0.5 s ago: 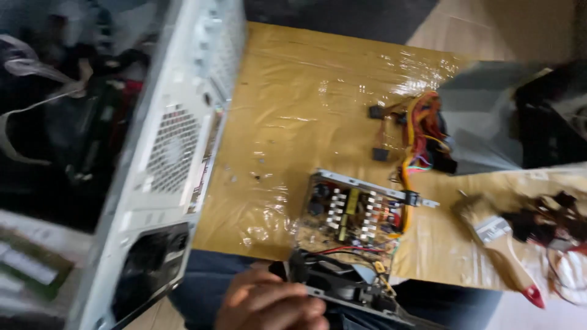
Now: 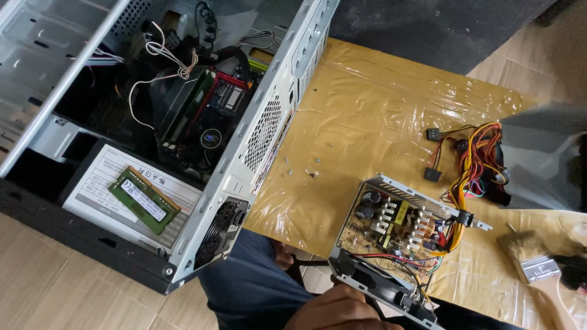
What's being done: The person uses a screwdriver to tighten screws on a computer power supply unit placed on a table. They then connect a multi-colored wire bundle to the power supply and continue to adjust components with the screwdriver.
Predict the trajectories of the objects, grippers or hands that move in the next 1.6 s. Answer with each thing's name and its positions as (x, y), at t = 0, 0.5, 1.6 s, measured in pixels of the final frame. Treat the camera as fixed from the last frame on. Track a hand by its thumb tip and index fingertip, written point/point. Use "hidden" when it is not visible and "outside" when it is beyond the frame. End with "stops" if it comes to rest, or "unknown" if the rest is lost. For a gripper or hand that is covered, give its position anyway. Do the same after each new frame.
open power supply unit: (393, 243) (387, 244) (379, 249)
green-handled screwdriver: hidden (554, 318) (464, 280)
left hand: (388, 321)/(394, 323) (303, 208)/(305, 191) (359, 299)/(339, 260)

